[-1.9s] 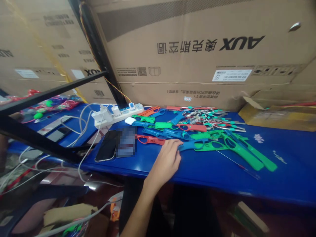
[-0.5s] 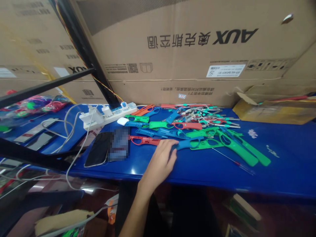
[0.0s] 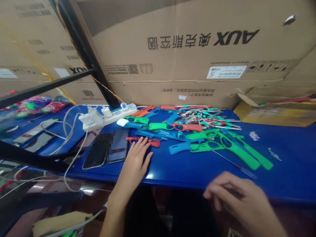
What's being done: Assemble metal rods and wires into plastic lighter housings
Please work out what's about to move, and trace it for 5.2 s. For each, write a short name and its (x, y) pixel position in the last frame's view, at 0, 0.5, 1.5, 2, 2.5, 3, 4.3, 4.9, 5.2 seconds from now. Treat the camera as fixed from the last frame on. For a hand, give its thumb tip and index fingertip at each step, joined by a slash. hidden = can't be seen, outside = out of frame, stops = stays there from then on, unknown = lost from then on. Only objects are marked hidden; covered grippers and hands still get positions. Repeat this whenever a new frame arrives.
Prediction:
red lighter housing half (open side): (144, 141) (160, 165) (177, 154) (178, 154) (178, 156) (178, 156) (174, 154) (189, 170) (189, 170)
metal rod with teal collar and wires: hidden hidden hidden hidden (203, 113) (190, 125) (160, 158) (167, 156) (166, 158)
left hand: (152, 153)/(153, 144) (167, 185)/(172, 170) (179, 162)/(186, 158) (178, 161)/(184, 157) (173, 153)/(178, 144) (176, 140)/(178, 137) (159, 162)/(166, 155) (165, 159)/(170, 154) (167, 164)/(171, 158)
right hand: (206, 182)/(204, 190) (180, 171)/(176, 156) (226, 127)/(224, 125) (222, 123)/(222, 123) (214, 117)/(211, 115) (203, 146)/(208, 115) (189, 163)/(186, 144) (191, 168)/(186, 153) (195, 165)/(192, 161)

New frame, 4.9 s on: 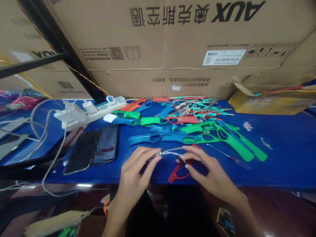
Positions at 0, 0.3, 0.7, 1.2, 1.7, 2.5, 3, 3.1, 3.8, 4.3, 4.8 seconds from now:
red lighter housing half (open side): (180, 170) (180, 170) (180, 170) (180, 170) (180, 170) (180, 170) (180, 170) (180, 170) (185, 167) (178, 164) (179, 163)
metal rod with teal collar and wires: (159, 154) (159, 156) (164, 176) (166, 173) (164, 165) (159, 164) (164, 168) (165, 170) (167, 176) (162, 163) (164, 162)
left hand: (157, 158)/(163, 153) (160, 163)/(163, 157) (166, 180)/(170, 174) (169, 177)/(170, 170) (162, 170)/(164, 164) (163, 166)/(163, 160) (169, 171)/(170, 170) (170, 172)/(170, 172) (169, 178)/(172, 175) (161, 164)/(164, 162) (163, 164)/(166, 162)
right hand: (185, 164)/(180, 150) (189, 162)/(187, 157) (197, 165)/(193, 166) (188, 166)/(184, 158) (194, 169)/(191, 158) (184, 171)/(182, 160) (193, 164)/(191, 162) (191, 167)/(190, 164) (195, 167)/(189, 166) (190, 166)/(186, 165) (190, 165)/(185, 164)

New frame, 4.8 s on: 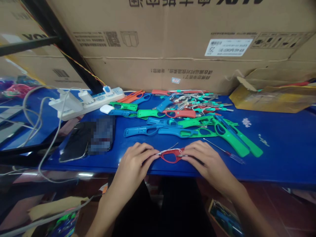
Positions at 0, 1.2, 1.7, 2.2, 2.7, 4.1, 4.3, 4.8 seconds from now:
metal rod with teal collar and wires: (159, 154) (160, 152) (159, 152) (160, 152) (160, 151) (159, 151) (159, 151) (136, 155)
left hand: (157, 155)/(161, 154) (156, 153)/(161, 152) (156, 154)/(159, 152) (156, 155)/(160, 152) (156, 154)/(160, 151) (154, 155)/(159, 150) (155, 154)/(159, 150) (170, 155)/(172, 152)
right hand: (184, 158)/(180, 157) (185, 156)/(180, 155) (185, 155)/(180, 155) (184, 156)/(179, 157) (183, 154)/(180, 155) (187, 165)/(178, 154) (189, 163)/(180, 154) (191, 159)/(183, 153)

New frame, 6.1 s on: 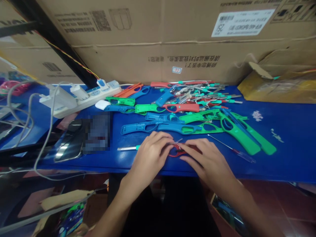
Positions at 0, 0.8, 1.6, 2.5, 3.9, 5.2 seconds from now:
red lighter housing half (open side): (177, 151) (175, 149) (175, 149) (177, 147) (183, 145) (178, 149)
metal rod with teal collar and wires: (137, 148) (131, 149) (129, 154) (148, 152) (122, 152) (122, 152)
left hand: (172, 146)/(175, 145) (168, 145)/(169, 146) (165, 144)/(166, 142) (175, 89)/(175, 90) (180, 102)/(176, 99) (169, 150)/(164, 151)
right hand: (183, 156)/(178, 145) (181, 157)/(178, 146) (183, 155)/(177, 148) (186, 154)/(184, 144) (190, 112)/(187, 113) (189, 157)/(179, 153)

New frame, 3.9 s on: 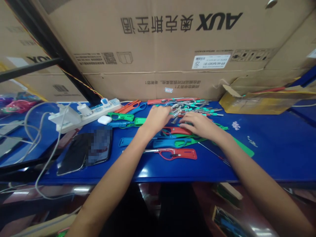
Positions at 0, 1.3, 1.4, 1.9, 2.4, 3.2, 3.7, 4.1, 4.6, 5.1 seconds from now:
red lighter housing half (open side): (177, 154) (172, 158) stops
metal rod with teal collar and wires: (148, 151) (148, 151) (148, 151) (148, 151) (148, 151) hidden hidden (119, 175) (120, 175) (154, 158)
left hand: (172, 117)/(169, 114) (164, 158)/(160, 160) (164, 159)/(160, 159) (165, 155)/(160, 156) (165, 155)/(161, 157) (164, 152)/(161, 157) (166, 157)/(162, 157) (164, 155)/(164, 156) (163, 166)/(165, 153) (153, 160)/(156, 158)
right hand: (181, 125)/(179, 126) (181, 164)/(172, 161) (181, 164)/(172, 161) (182, 164)/(173, 161) (182, 163)/(172, 160) (182, 163)/(172, 160) (182, 162)/(172, 158) (182, 162)/(172, 159) (178, 167)/(166, 156) (178, 167)/(167, 158)

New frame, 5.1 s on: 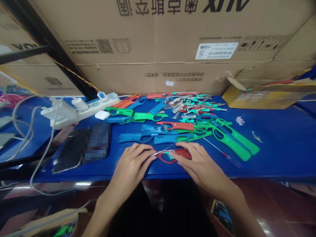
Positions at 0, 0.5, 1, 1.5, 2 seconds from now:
right hand: (181, 164)/(169, 154) (178, 165)/(170, 156) (178, 159)/(171, 152) stops

